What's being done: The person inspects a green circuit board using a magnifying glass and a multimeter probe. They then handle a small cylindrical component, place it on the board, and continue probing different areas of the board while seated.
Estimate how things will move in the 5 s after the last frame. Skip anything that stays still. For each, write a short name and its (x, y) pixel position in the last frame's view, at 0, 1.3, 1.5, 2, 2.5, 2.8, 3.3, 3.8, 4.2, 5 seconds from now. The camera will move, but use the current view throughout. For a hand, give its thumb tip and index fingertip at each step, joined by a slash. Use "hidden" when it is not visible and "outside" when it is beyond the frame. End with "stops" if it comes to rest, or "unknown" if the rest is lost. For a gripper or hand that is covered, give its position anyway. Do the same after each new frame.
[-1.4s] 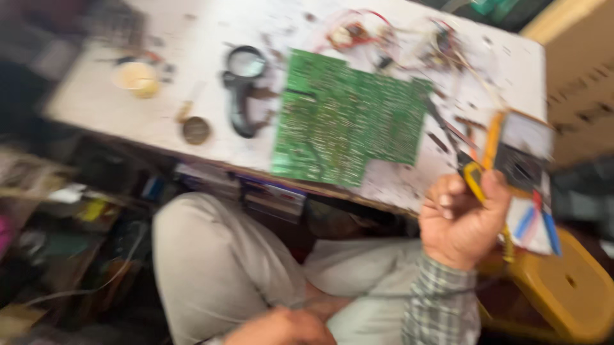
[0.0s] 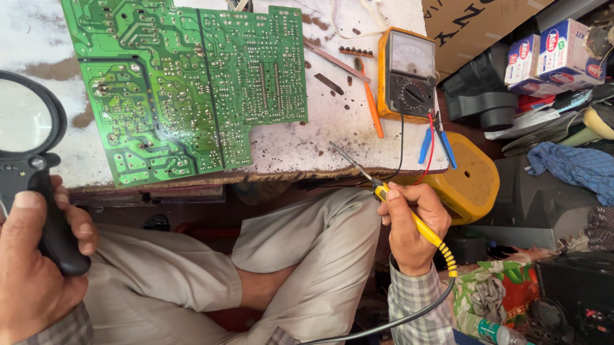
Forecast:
black magnifying glass: (29, 171) (149, 180) stops
yellow soldering iron: (393, 200) (294, 176) (292, 174) (289, 173) (291, 175) (291, 177) (287, 176) stops
left hand: (25, 198)/(57, 189) (172, 211)/(167, 185) stops
right hand: (394, 190)/(392, 193) (302, 165)/(297, 175) (298, 162)/(295, 174) (295, 162)/(293, 171) (298, 164)/(294, 172) (297, 165)/(293, 173) (293, 165)/(290, 174) stops

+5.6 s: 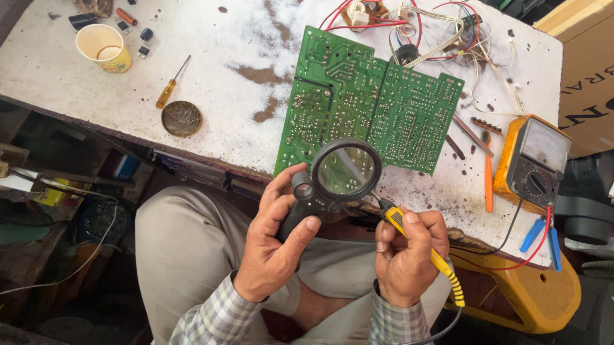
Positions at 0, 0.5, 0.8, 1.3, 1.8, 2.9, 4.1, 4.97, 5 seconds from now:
black magnifying glass: (323, 195) (324, 195) (323, 196) (324, 196) (324, 196) (299, 197) (319, 197) stops
yellow soldering iron: (403, 224) (407, 226) (402, 225) (397, 232) (393, 236) (508, 285) (437, 263) (396, 235) (395, 234)
left hand: (316, 222)/(318, 200) (316, 223)/(318, 200) (315, 223)/(316, 203) (315, 223)/(316, 204) (316, 223)/(316, 202) (299, 224)/(299, 210) (311, 225)/(313, 207) stops
right hand: (414, 216)/(408, 225) (417, 218)/(411, 227) (413, 219)/(408, 230) (406, 225)/(401, 227) (399, 227)/(396, 230) (516, 274)/(508, 284) (453, 258)/(446, 260) (403, 227)/(398, 230) (402, 227)/(398, 230)

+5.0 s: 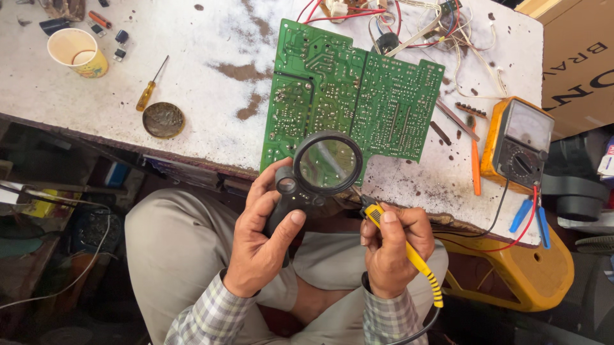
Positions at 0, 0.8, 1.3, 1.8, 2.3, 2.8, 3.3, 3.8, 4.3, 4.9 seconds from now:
yellow soldering iron: (384, 221) (379, 225) (379, 226) (393, 224) (383, 215) (382, 217) (384, 218) (385, 217) (386, 217) (397, 221)
right hand: (390, 214)/(386, 217) (382, 219)/(383, 215) (383, 221)/(387, 214) (399, 217)/(398, 216) (390, 209)/(387, 211) (389, 210)/(387, 212) (392, 210)/(389, 213) (393, 210)/(390, 214) (394, 210)/(390, 214) (405, 212)/(402, 217)

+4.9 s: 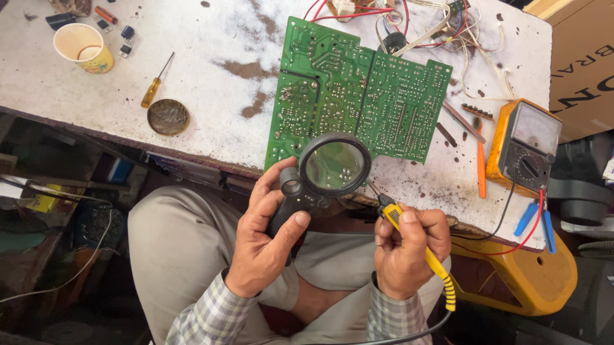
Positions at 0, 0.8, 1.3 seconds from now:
black magnifying glass: (312, 190) (294, 193) (209, 215)
yellow soldering iron: (401, 223) (480, 233) (334, 178)
left hand: (304, 218)/(306, 196) (289, 218)/(291, 193) (204, 235)/(217, 219)
right hand: (410, 214)/(406, 219) (492, 244)/(493, 223) (310, 195)/(313, 184)

